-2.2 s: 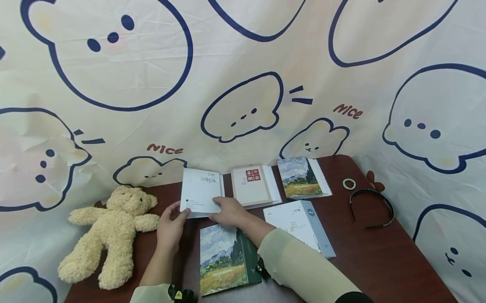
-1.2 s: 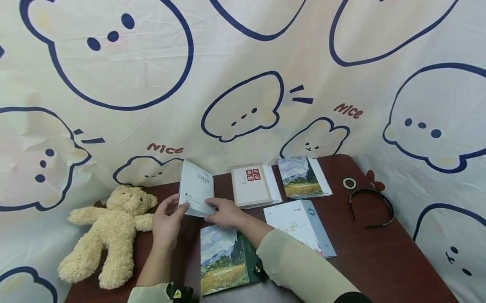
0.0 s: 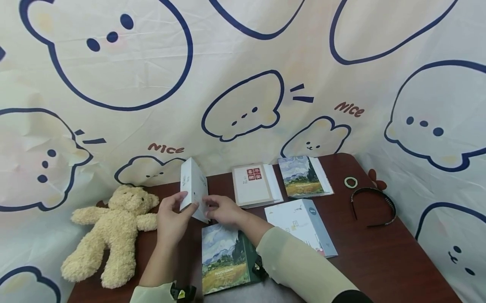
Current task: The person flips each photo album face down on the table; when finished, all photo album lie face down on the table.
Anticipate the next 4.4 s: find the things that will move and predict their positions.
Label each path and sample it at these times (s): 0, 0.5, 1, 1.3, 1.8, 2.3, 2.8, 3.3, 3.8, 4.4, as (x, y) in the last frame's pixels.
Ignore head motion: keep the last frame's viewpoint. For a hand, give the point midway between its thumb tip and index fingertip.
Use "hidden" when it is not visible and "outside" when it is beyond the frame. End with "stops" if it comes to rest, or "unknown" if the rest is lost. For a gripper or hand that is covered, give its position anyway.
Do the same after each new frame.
white photo album: (195, 189) (195, 188) (196, 188) (196, 188) (199, 186) (206, 185) (215, 184) (215, 185) (211, 186) (207, 188)
left hand: (187, 199) (189, 199) (191, 199) (192, 199) (193, 197) (200, 196) (209, 194) (213, 195) (211, 199) (207, 202)
right hand: (198, 206) (197, 195) (195, 189) (195, 187) (198, 183) (204, 181) (215, 182) (218, 186) (218, 192) (215, 196)

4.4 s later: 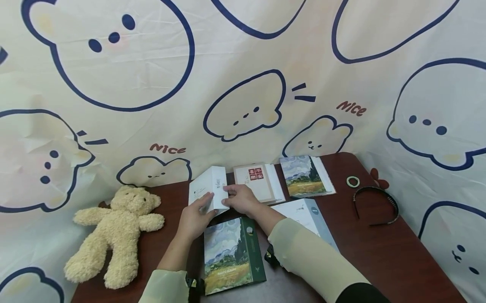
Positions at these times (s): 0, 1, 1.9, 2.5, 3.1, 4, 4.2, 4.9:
white photo album: (209, 189) (204, 192) (200, 195) stops
left hand: (209, 202) (209, 205) (207, 208) (211, 206) (222, 199) (233, 196) (234, 197) (238, 195)
right hand: (217, 196) (217, 200) (216, 202) (219, 198) (231, 194) (253, 191) (256, 191) (263, 190)

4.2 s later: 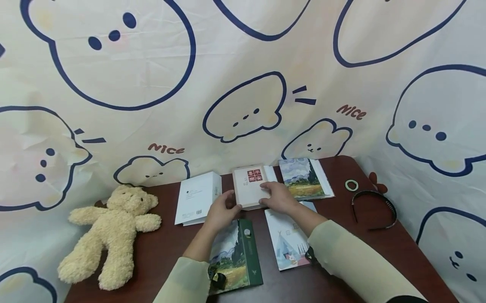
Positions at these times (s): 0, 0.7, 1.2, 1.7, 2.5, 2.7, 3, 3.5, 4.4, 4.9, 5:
beige photo album with red characters: (254, 186) (254, 186) (253, 186) (250, 187) (245, 187) (244, 187) (243, 186) (240, 186) (239, 185) stops
left hand: (232, 198) (236, 197) (236, 196) (233, 196) (227, 194) (226, 194) (224, 194) (222, 192) (225, 190) stops
right hand: (255, 193) (261, 192) (261, 193) (257, 194) (252, 195) (251, 195) (249, 195) (246, 195) (243, 198) (239, 198) (238, 198)

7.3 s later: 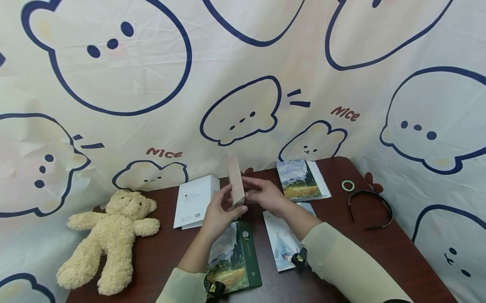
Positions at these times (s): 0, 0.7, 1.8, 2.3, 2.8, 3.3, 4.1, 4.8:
beige photo album with red characters: (236, 183) (243, 185) (247, 186) (248, 187) (247, 188) (244, 189) stops
left hand: (234, 195) (243, 198) (245, 202) (244, 204) (243, 205) (239, 203) stops
right hand: (237, 186) (248, 181) (258, 185) (262, 187) (262, 191) (261, 193) (259, 196) (259, 197)

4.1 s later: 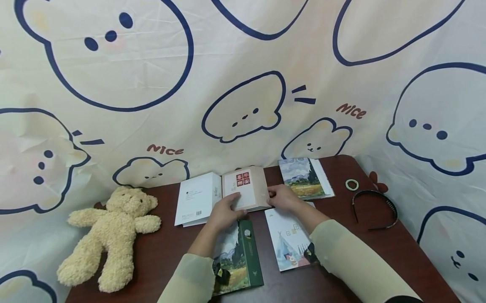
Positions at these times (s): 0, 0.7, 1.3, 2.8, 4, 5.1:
left hand: (238, 202) (239, 203) (244, 200) (276, 193) (285, 192) (281, 193)
right hand: (262, 194) (261, 195) (265, 194) (296, 190) (311, 187) (307, 189)

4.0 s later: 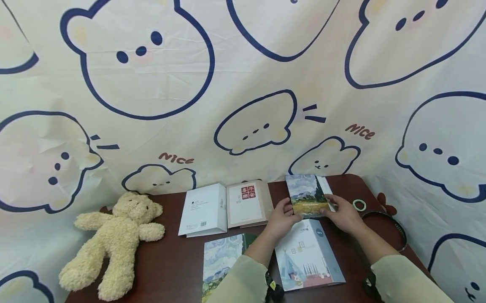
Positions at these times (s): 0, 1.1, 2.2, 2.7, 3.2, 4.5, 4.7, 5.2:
green wheat-field painting photo album: (308, 196) (303, 196) (295, 192) (291, 190) (287, 189) (284, 186) stops
left hand: (291, 206) (288, 208) (282, 202) (279, 199) stops
right hand: (318, 202) (314, 204) (305, 202) (298, 202) (294, 201) (284, 201) (284, 198) (288, 187)

